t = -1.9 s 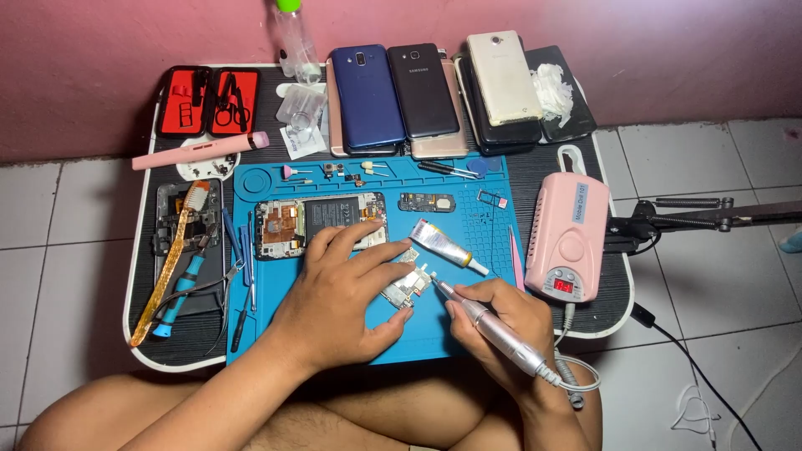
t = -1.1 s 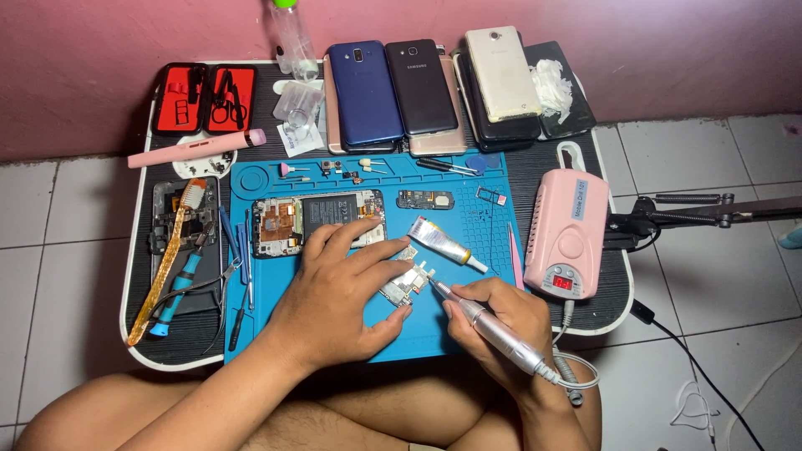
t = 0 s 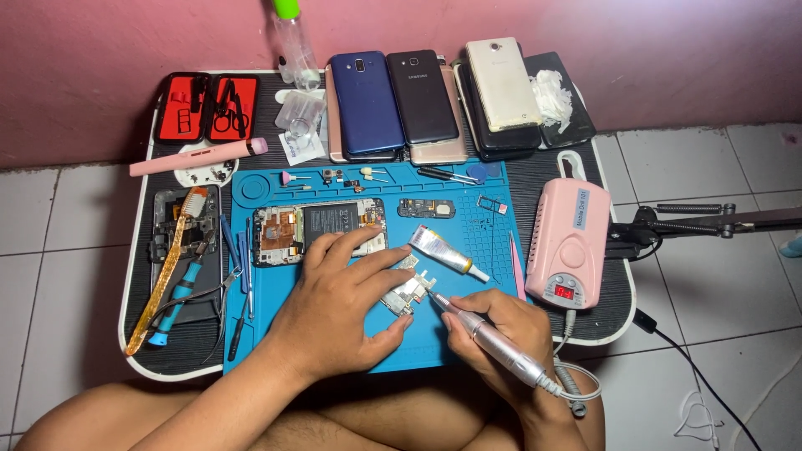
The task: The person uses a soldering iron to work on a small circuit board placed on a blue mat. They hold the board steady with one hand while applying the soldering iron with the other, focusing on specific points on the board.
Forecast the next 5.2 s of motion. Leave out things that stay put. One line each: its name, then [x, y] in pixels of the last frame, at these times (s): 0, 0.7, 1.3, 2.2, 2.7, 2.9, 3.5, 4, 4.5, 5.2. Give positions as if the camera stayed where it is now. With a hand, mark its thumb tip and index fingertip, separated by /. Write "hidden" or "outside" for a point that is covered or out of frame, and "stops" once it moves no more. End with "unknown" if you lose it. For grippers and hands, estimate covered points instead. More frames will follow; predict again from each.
silver corded pen-shaped tool: [499, 346] [495, 343] [497, 345] [500, 347] [501, 344] [507, 342] [500, 350] [485, 341] stops
small circuit board with silver shields: [402, 288] [403, 285] [404, 285] [402, 286] [404, 284] [403, 282] [401, 272] stops
left hand: [409, 318]/[413, 274] [409, 316]/[412, 273] [410, 316]/[413, 271] [407, 318]/[409, 269] [404, 316]/[407, 275] [388, 309]/[409, 276] [375, 290]/[402, 265] [387, 290]/[399, 261] stops
right hand: [445, 319]/[454, 306] [445, 319]/[454, 306] [446, 321]/[454, 310] [447, 321]/[454, 306] [449, 318]/[457, 303] [461, 319]/[464, 305] [441, 327]/[451, 314] [426, 315]/[439, 305] stops

